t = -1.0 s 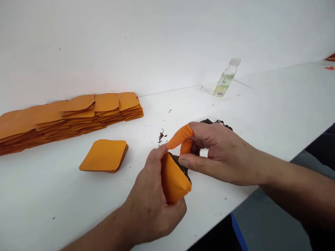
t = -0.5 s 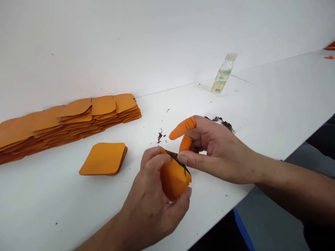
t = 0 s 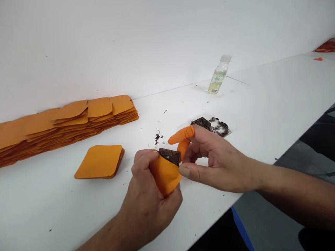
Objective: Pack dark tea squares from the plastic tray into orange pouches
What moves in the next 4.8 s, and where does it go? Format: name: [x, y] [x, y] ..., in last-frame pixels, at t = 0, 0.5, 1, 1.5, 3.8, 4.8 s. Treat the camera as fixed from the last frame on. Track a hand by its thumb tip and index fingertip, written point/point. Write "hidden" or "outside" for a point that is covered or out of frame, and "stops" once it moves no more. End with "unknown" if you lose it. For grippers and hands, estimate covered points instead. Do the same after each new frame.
orange pouch: [165, 174] [169, 179] [168, 175] [163, 165] [115, 97] [118, 95]
dark tea square: [170, 156] [171, 157] [163, 162] hidden hidden hidden
left hand: [168, 184]/[159, 157] [171, 190]/[163, 159] [175, 182]/[159, 160] [176, 176]/[152, 156] unknown
right hand: [181, 169]/[172, 146] [180, 167]/[169, 148] [176, 189]/[173, 179] [175, 167]/[174, 170] [113, 84]/[120, 79] [190, 154]/[186, 159]

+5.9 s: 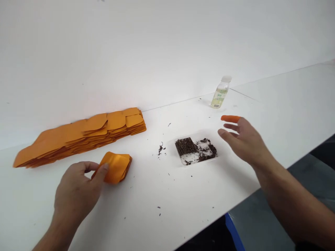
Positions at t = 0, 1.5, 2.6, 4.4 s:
orange pouch: [114, 167] [155, 174] [155, 158] [165, 178]
left hand: [107, 163]/[98, 172] [148, 162]/[150, 174] [155, 164]/[158, 181] unknown
right hand: [219, 129]/[222, 120] [164, 168]/[159, 147] [164, 164]/[163, 140] [159, 181]/[162, 149]

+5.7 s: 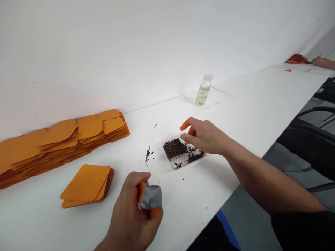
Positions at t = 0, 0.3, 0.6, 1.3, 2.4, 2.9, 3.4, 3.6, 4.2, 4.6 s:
orange pouch: [150, 197] [151, 201] [151, 206] [155, 202] [158, 196] [151, 194] [113, 135] [106, 124] [99, 123] [99, 123]
dark tea square: hidden hidden [184, 143] [188, 134] [152, 190] hidden hidden hidden hidden hidden
left hand: [150, 197]/[148, 179] [153, 196]/[152, 178] [155, 201]/[154, 181] [156, 201]/[154, 176] [161, 196]/[149, 173] [151, 185]/[152, 188] unknown
right hand: [182, 137]/[182, 132] [180, 141]/[183, 139] [185, 139]/[184, 137] [194, 131]/[190, 121] [158, 191]/[151, 177] [157, 175]/[145, 166] [155, 172]/[145, 156] [157, 172]/[145, 157] [158, 178]/[148, 163] [153, 185]/[144, 177]

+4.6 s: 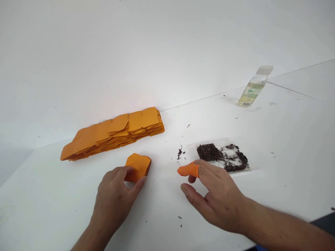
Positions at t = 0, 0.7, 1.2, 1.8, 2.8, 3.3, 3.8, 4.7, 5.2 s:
orange pouch: [136, 167] [139, 165] [139, 164] [140, 167] [142, 170] [185, 158] [179, 161] [178, 165] [177, 171]
left hand: [142, 176]/[133, 172] [146, 166]/[139, 172] [147, 165]/[139, 171] [132, 161]/[131, 170] [136, 174]/[139, 175] [175, 171]/[173, 169] [184, 170]/[181, 192] [179, 165]/[180, 184] [176, 163]/[180, 176]
right hand: [187, 184]/[181, 175] [189, 186]/[182, 179] [189, 188]/[183, 181] [191, 184]/[185, 177] [190, 181]/[187, 162] [203, 163]/[197, 143] [198, 165]/[193, 147] [195, 175]/[191, 146] [195, 174]/[188, 148]

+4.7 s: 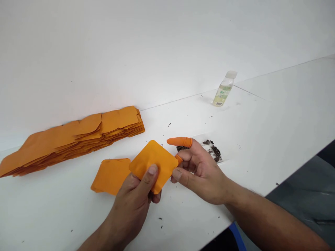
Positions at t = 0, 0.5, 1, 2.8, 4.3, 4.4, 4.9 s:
orange pouch: [153, 166] [154, 172] [153, 172] [176, 179] [167, 189] stops
left hand: [156, 165]/[158, 184] [154, 164]/[158, 177] [157, 167]/[160, 182] unknown
right hand: [172, 173]/[168, 144] [173, 172]/[165, 147] [171, 169]/[167, 146] [167, 182]/[167, 150] [200, 140]/[201, 136] [196, 147]/[199, 142] [193, 142]/[195, 139]

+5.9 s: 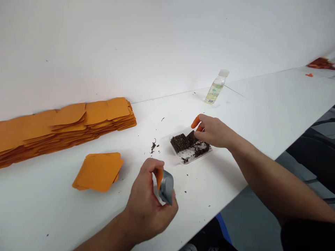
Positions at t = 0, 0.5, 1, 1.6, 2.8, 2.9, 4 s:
orange pouch: [165, 185] [163, 176] [172, 180] [165, 174] [96, 106] stops
dark tea square: [193, 137] [174, 170] [176, 174] hidden hidden hidden hidden
orange pouch: [98, 172] [98, 172] [98, 172] [98, 172] [98, 172] [98, 172] [150, 188]
left hand: [165, 190]/[164, 169] [161, 184]/[157, 162] [165, 187]/[166, 169] [160, 168]/[158, 165] [162, 172]/[160, 175] [162, 173]/[160, 178] [137, 171]/[128, 194]
right hand: [195, 136]/[195, 130] [186, 168]/[193, 161] [185, 173]/[181, 168] [163, 161]/[152, 149] [122, 94]/[128, 86] [133, 102]/[136, 91] [172, 179]/[166, 158]

